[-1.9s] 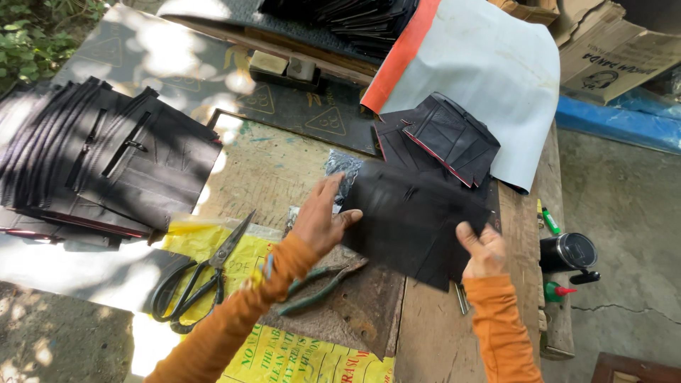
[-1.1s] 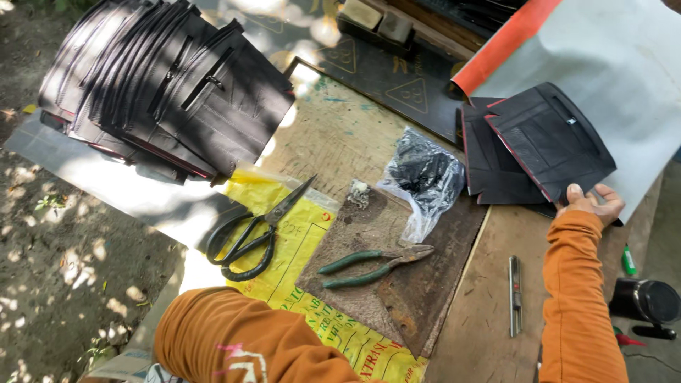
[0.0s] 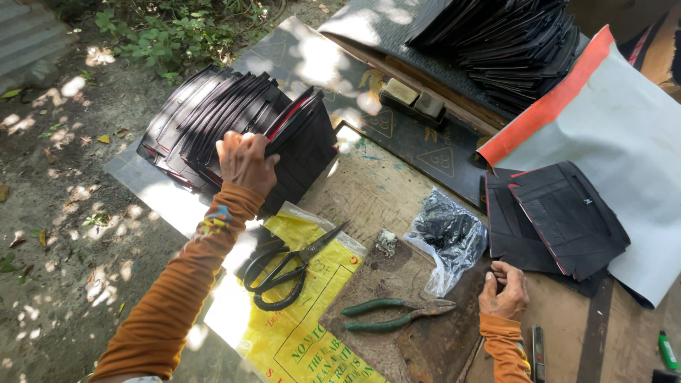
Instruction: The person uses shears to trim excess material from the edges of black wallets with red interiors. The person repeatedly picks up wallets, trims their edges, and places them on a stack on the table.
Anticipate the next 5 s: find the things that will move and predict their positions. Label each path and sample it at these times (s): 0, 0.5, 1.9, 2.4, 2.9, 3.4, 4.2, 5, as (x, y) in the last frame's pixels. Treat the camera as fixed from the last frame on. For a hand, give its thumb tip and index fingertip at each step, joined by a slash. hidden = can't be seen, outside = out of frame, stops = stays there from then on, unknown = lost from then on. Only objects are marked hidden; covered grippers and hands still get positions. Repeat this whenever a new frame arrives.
black wallet with red lining: (296, 149) (395, 319) (408, 327) (405, 327) (452, 328) (461, 299) (522, 312) (539, 317)
large black-handled shears: (298, 260) (298, 260) (384, 280) (386, 279) (362, 245) (412, 268) (374, 312) (373, 323)
left hand: (278, 158)/(264, 150) (365, 290)/(360, 275) (339, 281)/(366, 259) (341, 283)/(369, 262) (350, 273)/(348, 257) (418, 299)/(414, 284) (329, 320)/(353, 289) (326, 331)/(354, 298)
right hand: (489, 272)/(497, 263) (480, 293)/(459, 273) (471, 302)/(466, 294) (470, 304)/(461, 294) (517, 340)/(528, 323) (436, 350)/(432, 340) (504, 344)/(499, 331) (517, 343)/(513, 326)

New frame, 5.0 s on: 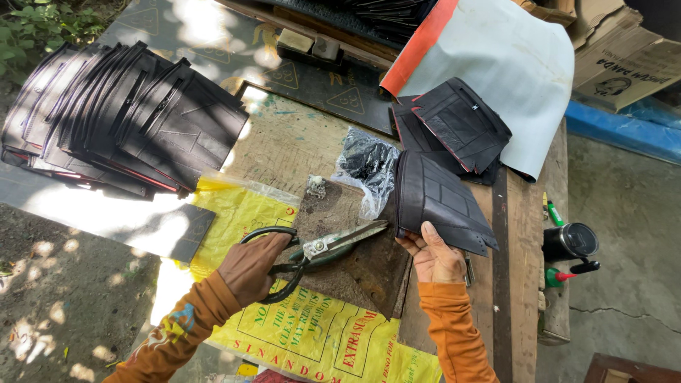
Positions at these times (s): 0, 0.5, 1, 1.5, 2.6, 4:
black wallet with red lining: (442, 202) (438, 199) (415, 214) (395, 214) (407, 210) (412, 206)
large black-handled shears: (311, 251) (324, 248) (335, 211) (340, 203) (369, 184) (385, 187)
left hand: (270, 274)/(287, 235) (282, 272)/(300, 235) (342, 247)/(337, 231) (350, 234)/(343, 223) (336, 206)/(343, 181) (359, 216)/(362, 184)
right hand: (428, 227)/(425, 216) (422, 229)/(422, 218) (407, 236)/(403, 227) (371, 267)/(378, 241) (449, 162)/(460, 152) (458, 158)/(476, 148)

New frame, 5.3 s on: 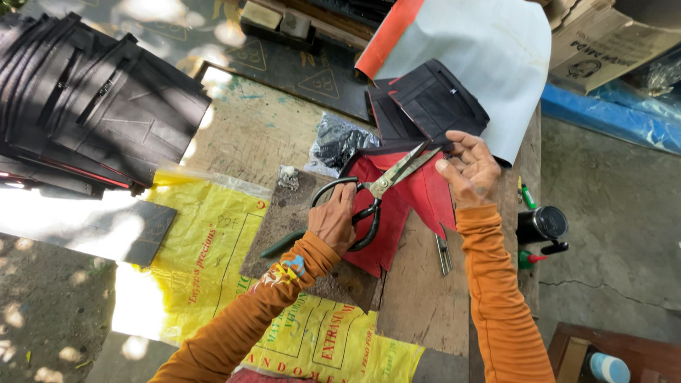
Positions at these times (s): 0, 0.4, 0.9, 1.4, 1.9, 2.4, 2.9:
left hand: (349, 220)/(352, 188) (349, 221)/(353, 193) (351, 217)/(354, 190) (349, 220)/(353, 190) (350, 217)/(354, 185) (356, 213)/(360, 184) (359, 210)/(364, 189)
right hand: (441, 164)/(451, 136) (447, 152)/(450, 149) (452, 139)/(455, 140) (448, 138)/(455, 141) (448, 137)/(454, 140) (447, 140)/(452, 140) (453, 147)/(479, 136)

